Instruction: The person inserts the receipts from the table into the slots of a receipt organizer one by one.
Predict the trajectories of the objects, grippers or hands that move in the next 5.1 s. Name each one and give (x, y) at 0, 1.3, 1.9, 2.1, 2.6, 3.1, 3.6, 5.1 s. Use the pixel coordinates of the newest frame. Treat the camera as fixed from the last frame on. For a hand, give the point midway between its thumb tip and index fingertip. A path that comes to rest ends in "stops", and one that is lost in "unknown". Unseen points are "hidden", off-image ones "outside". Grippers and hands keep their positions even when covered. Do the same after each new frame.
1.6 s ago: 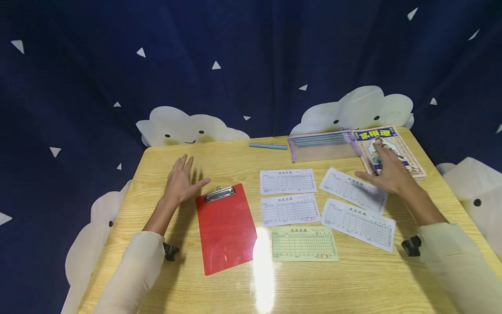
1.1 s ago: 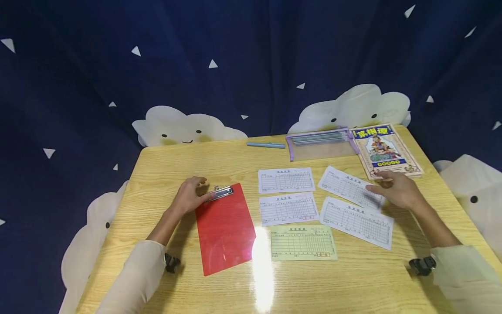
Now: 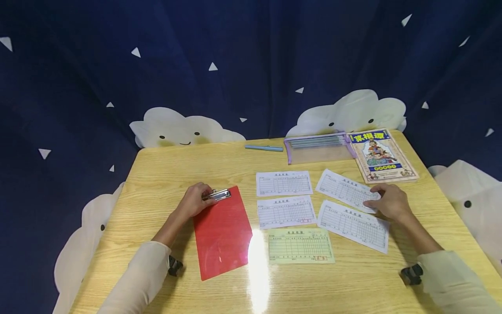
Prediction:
white receipt: (348, 191) (338, 176) (280, 184) (265, 193) (238, 215) (224, 216) (222, 214) (219, 209)
right hand: (370, 197) (359, 174) (300, 178) (283, 184) (255, 202) (242, 205) (240, 199) (236, 194)

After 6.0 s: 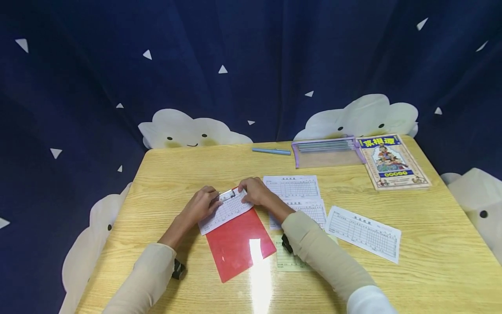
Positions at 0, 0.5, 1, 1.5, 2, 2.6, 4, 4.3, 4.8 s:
white receipt: (292, 188) (292, 188) (292, 188) (294, 188) (295, 187) (296, 184) (268, 180) (262, 180) (249, 196)
right hand: (243, 196) (265, 192) (304, 184) (313, 189) (313, 188) (314, 185) (283, 181) (277, 182) (269, 194)

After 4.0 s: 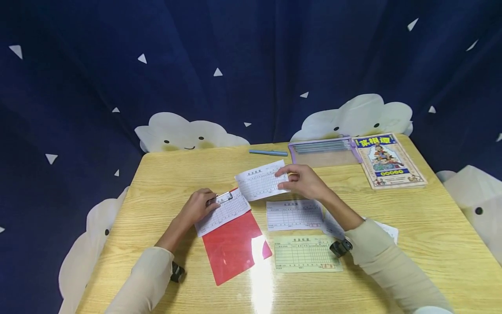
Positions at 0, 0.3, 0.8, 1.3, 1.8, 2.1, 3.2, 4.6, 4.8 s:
white receipt: (263, 181) (258, 181) (244, 196) (238, 221) (224, 222) (224, 220) (223, 216) (223, 209) (223, 209)
right hand: (279, 182) (273, 183) (266, 195) (256, 213) (244, 214) (244, 210) (244, 208) (256, 206) (271, 203)

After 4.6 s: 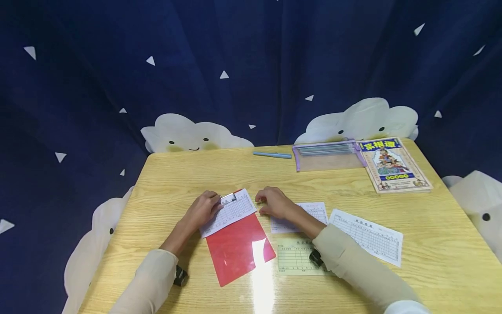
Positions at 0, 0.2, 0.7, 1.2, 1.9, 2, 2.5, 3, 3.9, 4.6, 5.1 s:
white receipt with red marks: (301, 216) (301, 216) (301, 216) (300, 217) (297, 210) (298, 210) (296, 201) (295, 192) (246, 213) (228, 216) (228, 215)
right hand: (260, 207) (275, 205) (307, 205) (318, 215) (315, 208) (315, 207) (313, 197) (310, 187) (261, 204) (246, 206) (246, 205)

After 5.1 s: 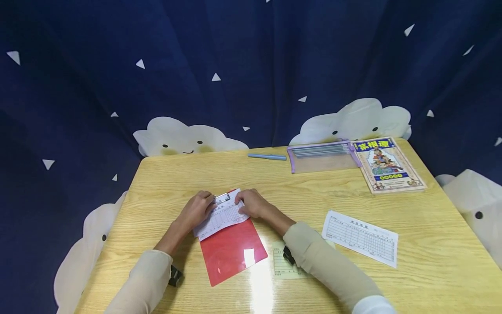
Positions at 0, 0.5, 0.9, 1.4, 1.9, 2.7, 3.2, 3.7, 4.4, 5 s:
white receipt: (360, 237) (360, 237) (360, 237) (360, 237) (360, 237) (360, 237) (360, 237) (357, 235) (354, 218) (329, 198)
right hand: (241, 208) (241, 206) (239, 204) (239, 201) (257, 204) (338, 214) (375, 238) (378, 240) (377, 222) (351, 200)

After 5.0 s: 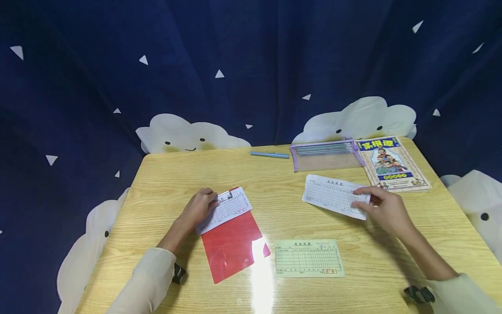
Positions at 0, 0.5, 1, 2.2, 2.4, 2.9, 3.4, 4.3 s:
white receipt: (336, 196) (289, 192) (252, 206) (226, 217) (225, 216) (224, 215) (223, 212) (225, 211)
right hand: (355, 200) (308, 189) (263, 199) (242, 204) (242, 204) (241, 202) (239, 200) (264, 202)

